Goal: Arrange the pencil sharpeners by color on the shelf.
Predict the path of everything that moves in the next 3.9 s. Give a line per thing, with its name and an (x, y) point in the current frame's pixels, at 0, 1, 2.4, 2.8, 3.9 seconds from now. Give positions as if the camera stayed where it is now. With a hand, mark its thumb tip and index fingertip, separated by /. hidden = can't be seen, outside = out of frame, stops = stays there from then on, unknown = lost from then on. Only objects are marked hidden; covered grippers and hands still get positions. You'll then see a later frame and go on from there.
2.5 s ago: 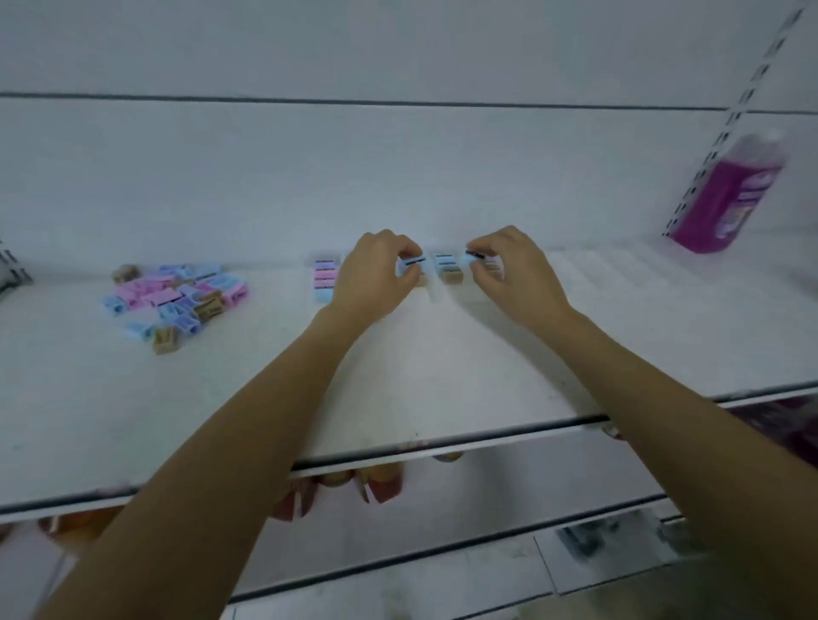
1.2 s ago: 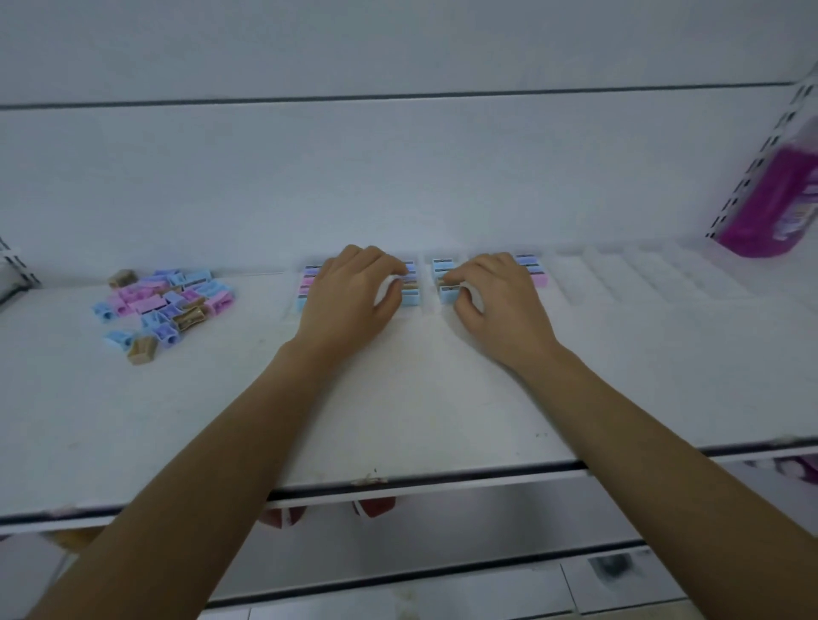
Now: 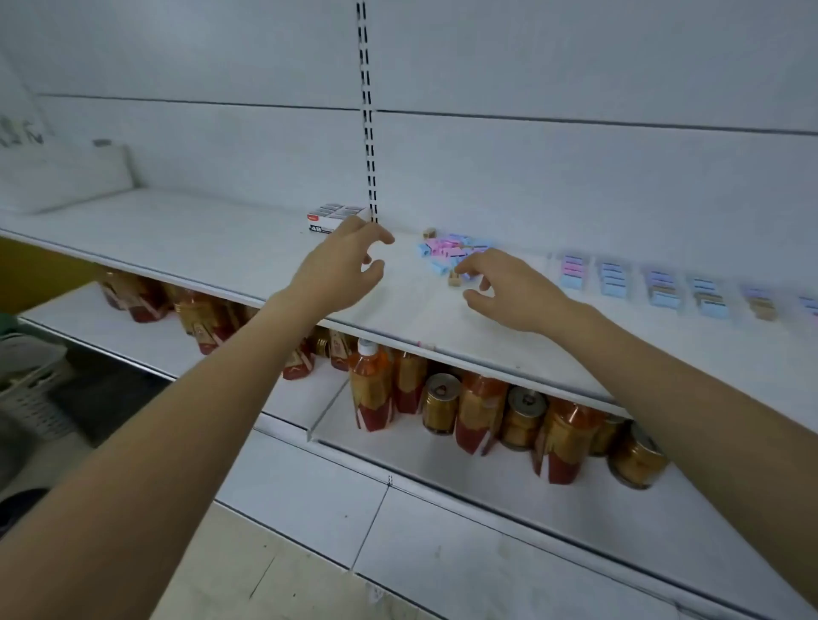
brown pencil sharpener: (429, 234) hidden (443, 226) (480, 274) (816, 280)
pink pencil sharpener: hidden hidden (443, 237) (492, 287) outside
left hand: (382, 257)/(390, 237) (423, 247)/(438, 230) (439, 233)/(449, 212) (482, 286)/(477, 266) outside
right hand: (463, 289)/(454, 267) (470, 248)/(468, 236) (445, 256)/(456, 223) (480, 289)/(502, 289) outside

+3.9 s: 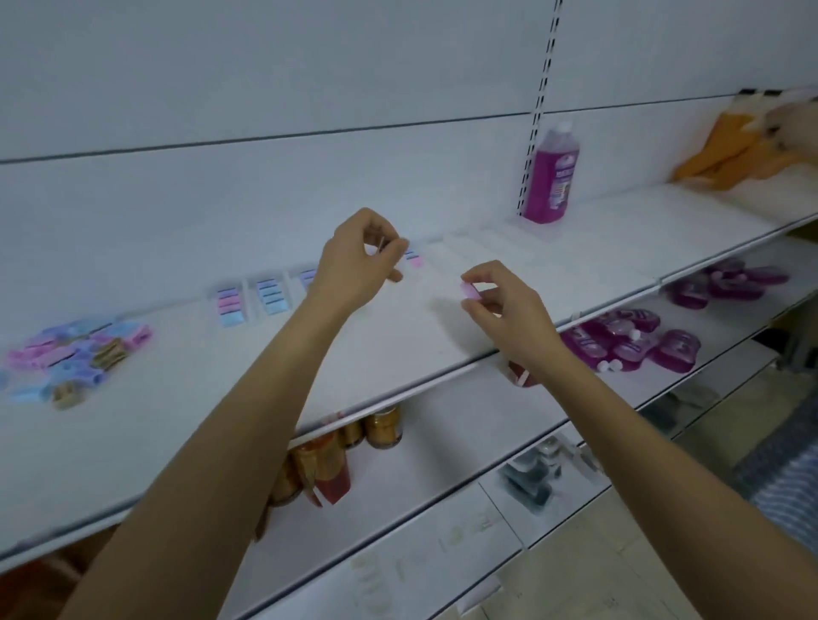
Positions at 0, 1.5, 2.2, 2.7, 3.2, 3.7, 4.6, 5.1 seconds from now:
brown pencil sharpener: (382, 244) (390, 271) stops
pink pencil sharpener: (470, 291) (422, 267) stops
pink pencil sharpener: hidden hidden hidden hidden hidden hidden (9, 352) outside
left hand: (403, 237)/(395, 240) (391, 264)/(385, 262) (385, 277)/(384, 281) (272, 225)/(271, 218) (36, 317)/(51, 286) outside outside outside
right hand: (465, 296)/(460, 282) (425, 264)/(424, 264) (430, 260)/(422, 262) (422, 235)/(403, 232) (208, 362)/(158, 342) (99, 400)/(76, 393) outside outside

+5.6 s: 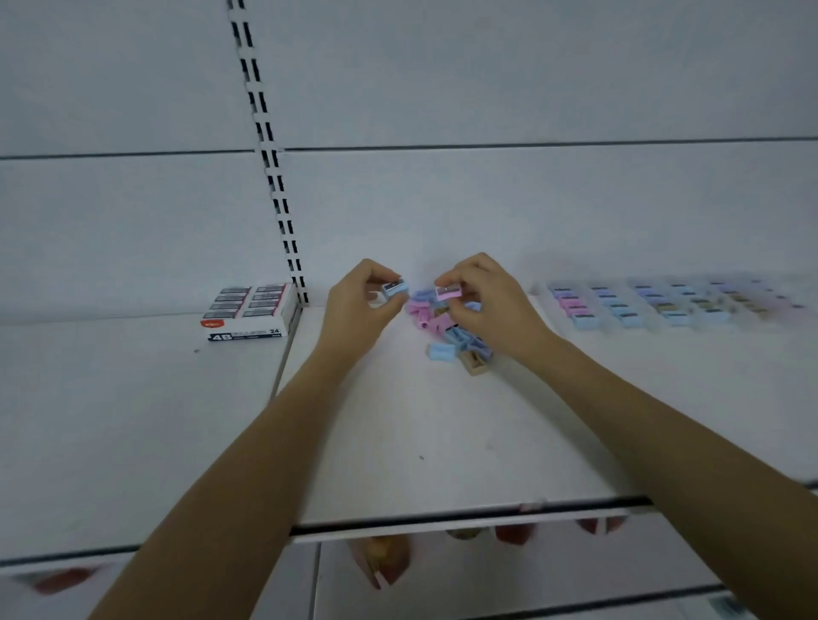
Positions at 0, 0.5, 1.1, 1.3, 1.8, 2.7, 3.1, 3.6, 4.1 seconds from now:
light blue pencil sharpener: (395, 290) (528, 276) (601, 318) (601, 331) stops
pink pencil sharpener: (449, 293) (588, 303) (662, 321) (656, 329) (640, 336) stops
light blue pencil sharpener: (442, 352) (442, 352) (442, 352) (442, 352) (442, 352) (442, 352) (442, 352) (442, 352) (405, 351)
brown pencil sharpener: (474, 362) (474, 362) (474, 362) (474, 362) (474, 362) (474, 362) (474, 362) (474, 362) (454, 360)
left hand: (403, 293)/(397, 283) (528, 281)/(535, 269) (595, 323)/(598, 314) (599, 336)/(596, 330) (588, 333)/(588, 334) (585, 333)/(588, 323) (486, 331)/(479, 318) (426, 357)/(435, 330) (408, 356)/(413, 330)
right hand: (451, 299)/(436, 284) (586, 311)/(579, 295) (665, 325)/(659, 318) (659, 332)/(658, 329) (645, 338)/(654, 338) (675, 319)/(654, 305) (633, 333)/(610, 317) (489, 363)/(476, 341) (454, 373)/(447, 346)

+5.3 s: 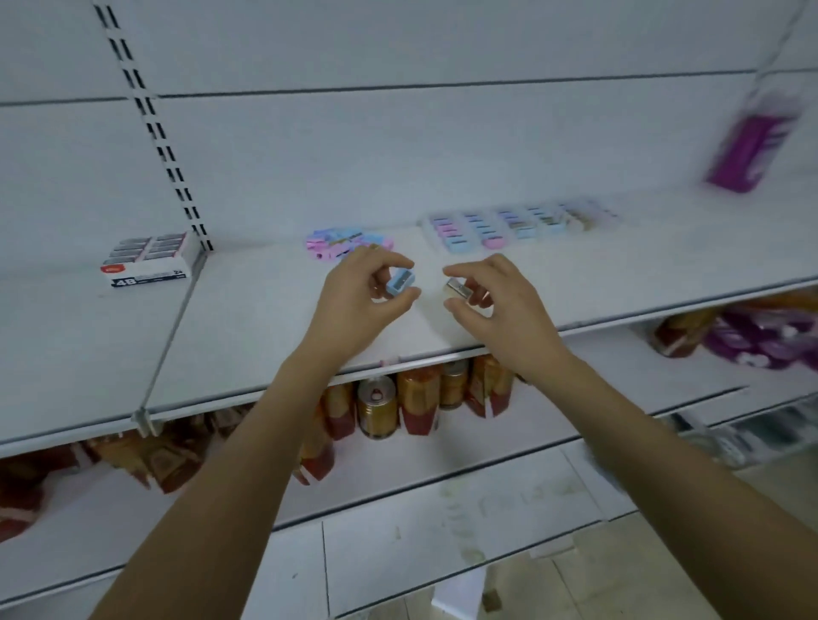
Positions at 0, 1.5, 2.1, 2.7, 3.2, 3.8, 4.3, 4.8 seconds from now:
light blue pencil sharpener: (400, 281) (537, 223) (537, 240) stops
brown pencil sharpener: (458, 290) (570, 215) (562, 236) stops
left hand: (415, 287)/(412, 264) (540, 222)/(532, 226) (536, 234)/(528, 236) (533, 219)/(523, 222) (405, 260)/(394, 252) (296, 264)/(288, 251) (268, 254)/(270, 240) (317, 245)/(318, 239)
right hand: (447, 297)/(441, 266) (571, 219)/(572, 217) (561, 232)/(563, 234) (572, 222)/(562, 222) (479, 251)/(456, 244) (351, 247)/(332, 232) (319, 240)/(310, 225) (324, 239)/(315, 231)

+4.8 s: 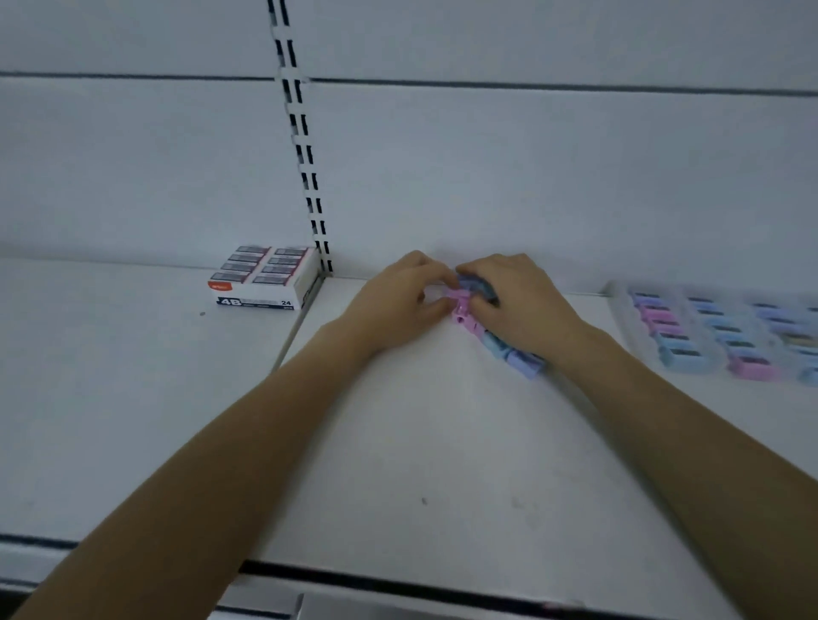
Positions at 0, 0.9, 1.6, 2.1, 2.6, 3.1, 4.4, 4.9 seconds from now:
pink pencil sharpener: (454, 295) (422, 277) (429, 257) (472, 279) (597, 335) outside outside outside
lavender-blue pencil sharpener: hidden (458, 317) (464, 304) (531, 313) (738, 388) outside outside outside
left hand: (454, 301)/(456, 290) (417, 291)/(413, 277) (418, 263)/(434, 235) (480, 292)/(493, 251) (641, 374)/(601, 331) outside outside outside
right hand: (465, 293)/(454, 275) (438, 326)/(434, 313) (470, 313)/(442, 279) (538, 318)/(522, 285) (739, 398)/(719, 353) outside outside outside

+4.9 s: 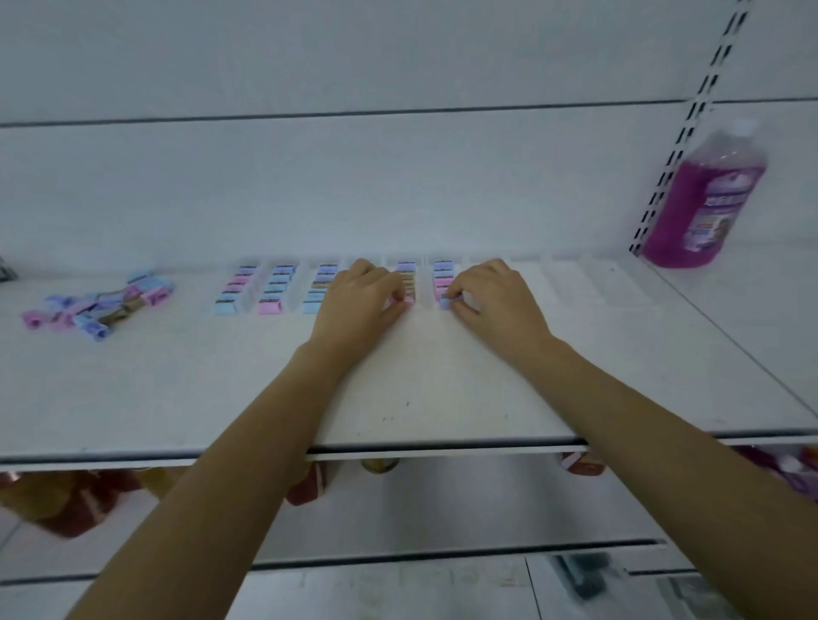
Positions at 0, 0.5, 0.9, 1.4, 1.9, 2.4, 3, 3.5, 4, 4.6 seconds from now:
pink pencil sharpener: (35, 318) (35, 318) (35, 318) (35, 318) (35, 318) (35, 318) (35, 318) (35, 318) (1, 306) outside
pink pencil sharpener: (61, 320) (61, 320) (61, 320) (61, 320) (61, 320) (61, 320) (61, 320) (61, 320) (35, 322) hidden
left hand: (407, 300)/(390, 307) (395, 298)/(392, 300) (395, 301)/(401, 299) (401, 300)/(399, 300) (388, 283)/(393, 277) (163, 308)/(165, 287) outside outside/(12, 302) outside/(16, 297) outside/(4, 293)
right hand: (452, 301)/(453, 300) (465, 304)/(454, 304) (467, 305)/(452, 303) (468, 306)/(452, 300) (471, 292)/(457, 281) (278, 337)/(254, 322) (76, 334)/(56, 317) (67, 324)/(80, 316) (32, 319)/(48, 326) (15, 338)/(38, 340)

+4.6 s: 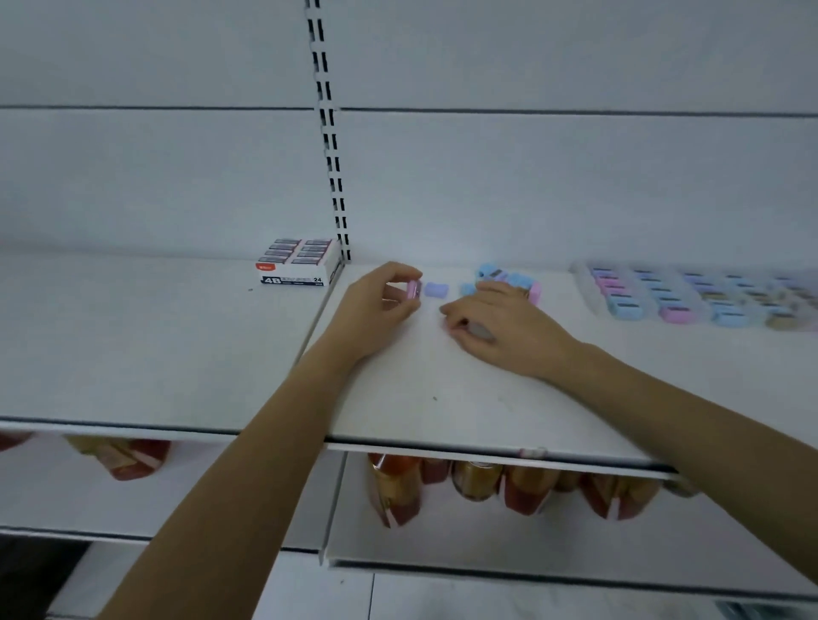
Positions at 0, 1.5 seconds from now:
pink pencil sharpener: (413, 290) outside
left hand: (415, 296)/(420, 278) outside
right hand: (452, 326)/(455, 329) outside

